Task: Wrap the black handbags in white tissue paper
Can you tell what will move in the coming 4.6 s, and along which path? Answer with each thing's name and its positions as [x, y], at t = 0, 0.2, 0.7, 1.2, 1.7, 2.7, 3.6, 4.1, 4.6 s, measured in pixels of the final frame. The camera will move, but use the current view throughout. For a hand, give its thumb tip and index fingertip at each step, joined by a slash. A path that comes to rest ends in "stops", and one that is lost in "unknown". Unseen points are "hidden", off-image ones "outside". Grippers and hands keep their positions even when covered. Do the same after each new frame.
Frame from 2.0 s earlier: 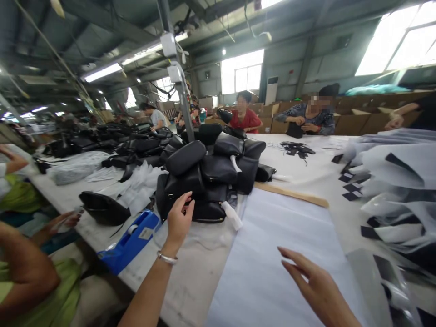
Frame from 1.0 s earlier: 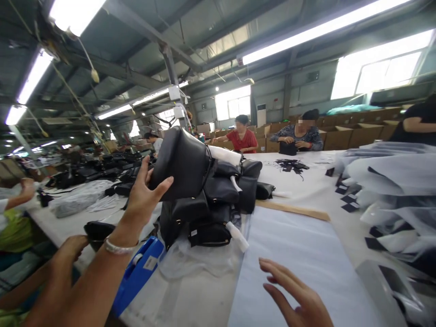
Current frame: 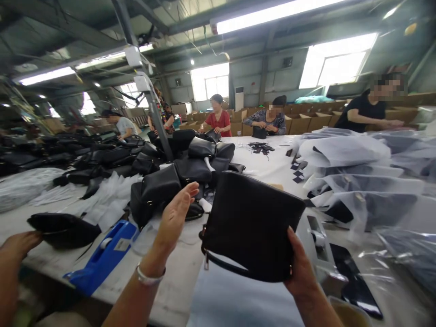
black handbag: [252, 225] [257, 236] [257, 253] [255, 245] [256, 249] stops
white tissue paper sheet: [238, 295] [238, 295] [238, 295] [238, 295] [238, 295] [266, 200] [275, 207] [260, 242] [256, 253]
left hand: [190, 194]/[199, 185] [203, 205]/[227, 214] [205, 285]/[221, 250] [211, 248]/[213, 239] [210, 253]/[211, 245] [247, 203]/[247, 199] [251, 232]/[259, 230] [250, 275]/[258, 264] [242, 276]/[251, 276]
right hand: [283, 225]/[268, 220] [285, 228]/[273, 226] [281, 243]/[272, 244] [278, 238]/[268, 241] [278, 241]/[278, 237] [277, 252]/[269, 242] [287, 239]/[288, 221] [304, 280]/[286, 267] [303, 298]/[288, 283]

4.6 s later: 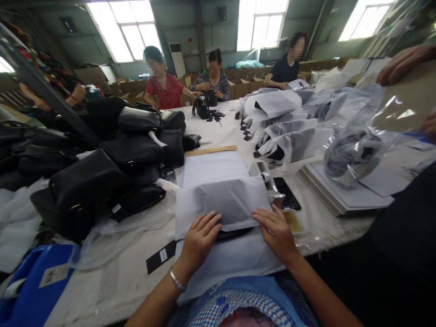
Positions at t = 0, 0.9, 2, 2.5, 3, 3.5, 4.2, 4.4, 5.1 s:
left hand: [215, 231]/[223, 226] [216, 230]/[224, 220] [219, 230]/[221, 217] [217, 231]/[219, 230] [205, 220]/[213, 219] [207, 205]/[207, 202] [224, 218]/[227, 204] [225, 220]/[227, 204] [221, 219]/[227, 204]
right hand: [262, 222]/[251, 217] [244, 224]/[235, 214] [243, 248]/[242, 250] [234, 234]/[232, 221] [247, 210]/[237, 210] [235, 201]/[236, 200] [270, 189]/[271, 181] [278, 189]/[277, 190] [284, 204]/[281, 204]

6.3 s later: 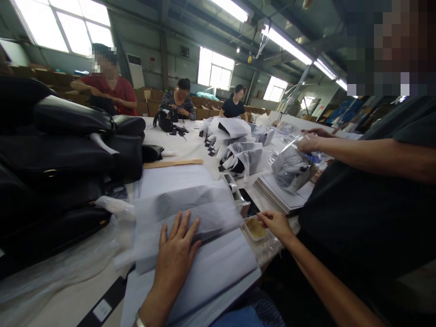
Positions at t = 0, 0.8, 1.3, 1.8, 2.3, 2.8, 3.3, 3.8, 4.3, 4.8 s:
piece of clear tape: [255, 218] [208, 205] [209, 198] [210, 205] [210, 205] [210, 205] hidden hidden hidden hidden
piece of clear tape: hidden hidden hidden hidden hidden [247, 213] [241, 212] [177, 219] [172, 213] hidden
left hand: [193, 238]/[198, 219] [191, 239]/[200, 219] [191, 238]/[199, 218] [192, 238]/[199, 219] [192, 238]/[199, 219] [193, 237]/[199, 218] [188, 231]/[191, 209] [174, 225]/[166, 203] [174, 227]/[165, 203] [175, 224]/[172, 205]
right hand: [256, 213]/[257, 217] [211, 208]/[213, 207] [211, 198]/[214, 193] [245, 195]/[244, 198] [253, 198]/[249, 200] [249, 211]/[247, 214] [251, 214]/[242, 214] [182, 220]/[187, 219] [176, 220]/[182, 205] [221, 191]/[220, 190]

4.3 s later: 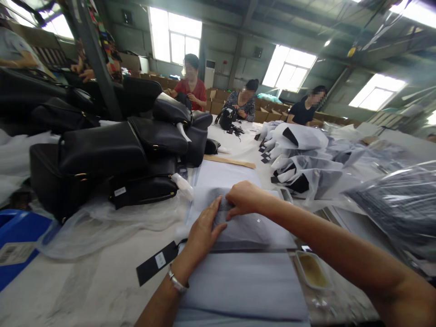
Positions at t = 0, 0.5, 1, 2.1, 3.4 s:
left hand: [223, 223]/[221, 198] [226, 221]/[227, 202] [243, 227]/[244, 207] [243, 228]/[246, 207] [231, 204]/[229, 188]
right hand: [226, 217]/[234, 205] [281, 207]/[278, 205] [321, 242]/[316, 233] [327, 230]/[320, 230] [282, 244]/[277, 259]

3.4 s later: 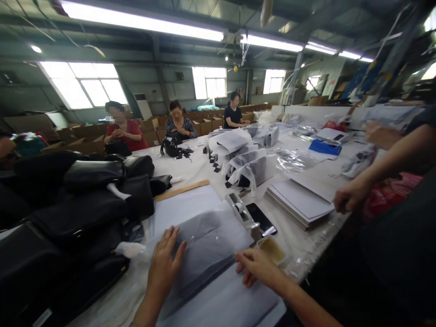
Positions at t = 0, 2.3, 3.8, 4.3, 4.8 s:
black handbag: [203, 249] [254, 151] stops
white tissue paper sheet: [203, 249] [254, 151] stops
black handbag: hidden [126, 217] hidden hidden [209, 280]
left hand: [183, 243]/[179, 227] [139, 243]/[128, 229] unknown
right hand: [234, 252]/[239, 267] [257, 162]/[258, 161] unknown

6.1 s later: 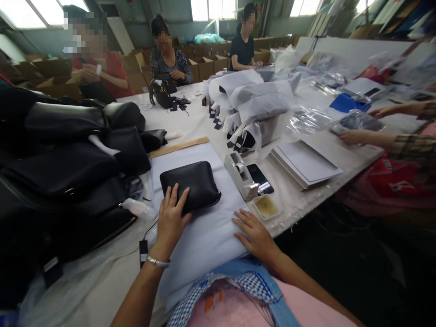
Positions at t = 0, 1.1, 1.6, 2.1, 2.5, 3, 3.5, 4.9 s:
black handbag: [189, 186] [196, 211] [196, 211] [196, 211] [192, 197] [185, 196] [186, 196] [196, 208]
white tissue paper sheet: [203, 227] [204, 236] [204, 247] [215, 236] [215, 236] [215, 236] [182, 170] [187, 177]
left hand: [188, 211]/[189, 190] [178, 277]/[192, 261] [193, 307]/[201, 286] [182, 276]/[186, 258] [198, 218]/[197, 197] [196, 220]/[197, 196] [197, 211]/[197, 198] [174, 206]/[181, 199]
right hand: [238, 233]/[232, 220] [247, 242]/[237, 242] [256, 267]/[248, 262] [270, 233]/[264, 225] [260, 216]/[261, 207] [218, 173]/[220, 174] [188, 162]/[187, 154] [200, 186]/[188, 186]

